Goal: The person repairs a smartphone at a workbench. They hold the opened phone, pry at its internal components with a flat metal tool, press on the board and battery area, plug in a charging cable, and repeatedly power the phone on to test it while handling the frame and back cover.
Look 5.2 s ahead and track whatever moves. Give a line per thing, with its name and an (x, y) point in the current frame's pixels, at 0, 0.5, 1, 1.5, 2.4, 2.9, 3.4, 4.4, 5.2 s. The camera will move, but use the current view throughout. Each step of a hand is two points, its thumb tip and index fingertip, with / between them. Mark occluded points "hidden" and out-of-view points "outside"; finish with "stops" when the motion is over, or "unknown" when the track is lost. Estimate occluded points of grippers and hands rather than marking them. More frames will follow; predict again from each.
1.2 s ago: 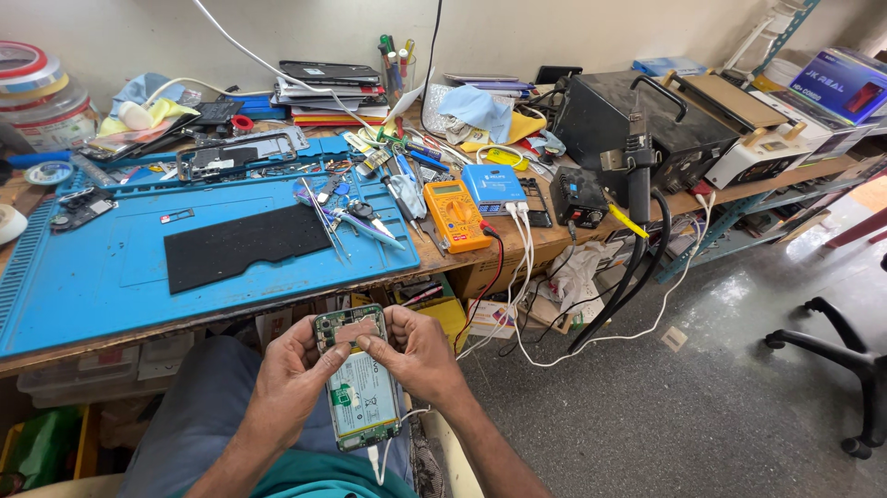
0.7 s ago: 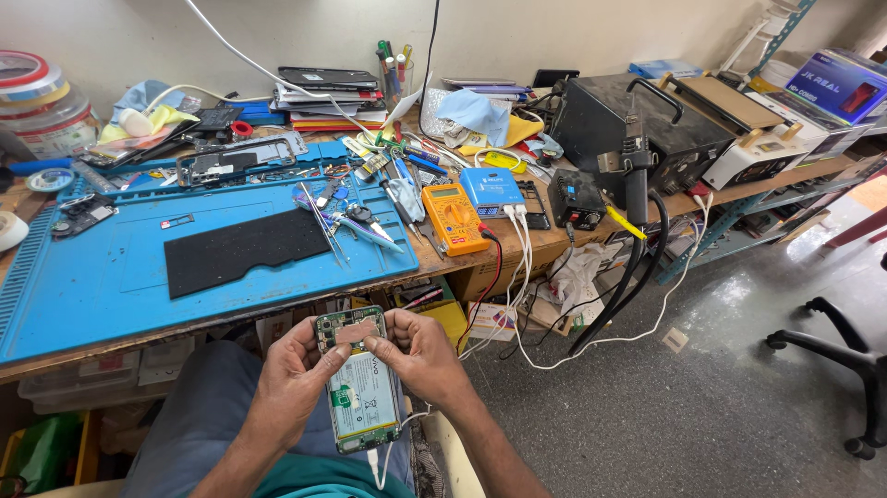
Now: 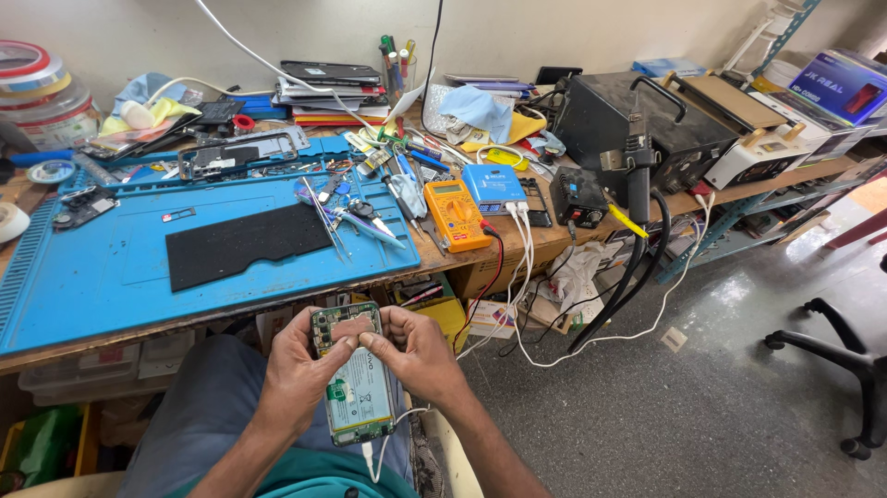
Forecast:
opened smartphone: (353, 373) (353, 371) (346, 374) (350, 375) (359, 378) (350, 378) (342, 381) (341, 393) (354, 380)
left hand: (354, 339)/(349, 332) (338, 342)/(345, 321) (330, 352)/(338, 331) (337, 350)/(343, 330) (349, 348)/(353, 331) (338, 348)/(343, 331) (331, 344)/(339, 335) (332, 328)/(334, 337) (349, 340)/(348, 332)
right hand: (364, 340)/(361, 332) (365, 336)/(360, 327) (357, 341)/(355, 335) (363, 339)/(358, 329) (361, 345)/(361, 335) (355, 347)/(353, 337) (354, 339)/(349, 339) (348, 346)/(350, 350) (361, 342)/(358, 336)

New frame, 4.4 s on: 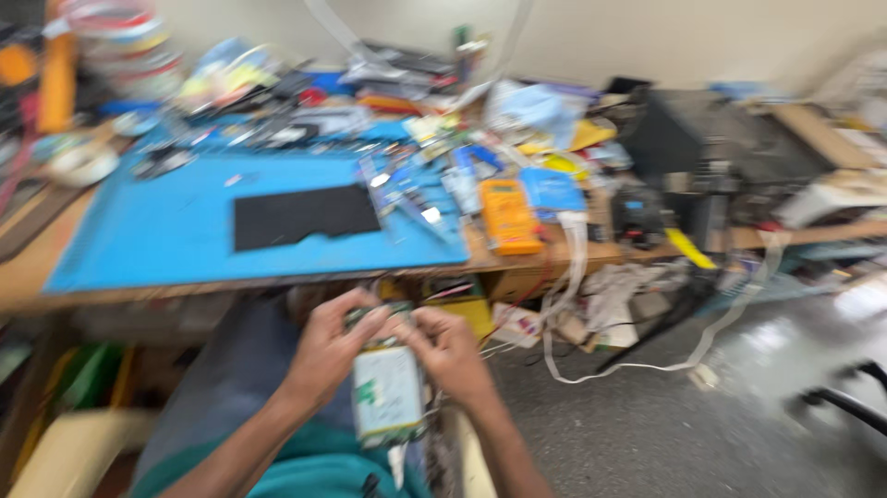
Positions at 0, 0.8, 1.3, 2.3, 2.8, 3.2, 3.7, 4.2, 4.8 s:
opened smartphone: (385, 376) (399, 366) (390, 358) (398, 364) (392, 311) (386, 314) (386, 305) (420, 289) (400, 289)
left hand: (385, 311)/(385, 320) (400, 326)/(398, 317) (390, 337)/(395, 314) (400, 329)/(403, 314) (337, 286)/(360, 267) (355, 281)/(356, 279) (365, 278)/(364, 270) (409, 265)/(412, 250) (386, 267)/(384, 255)
right hand: (397, 331)/(398, 335) (411, 330)/(407, 322) (409, 326)/(402, 318) (408, 324)/(403, 315) (384, 374)/(401, 284) (399, 346)/(376, 320) (394, 338)/(393, 319) (418, 317)/(419, 297) (405, 320)/(409, 305)

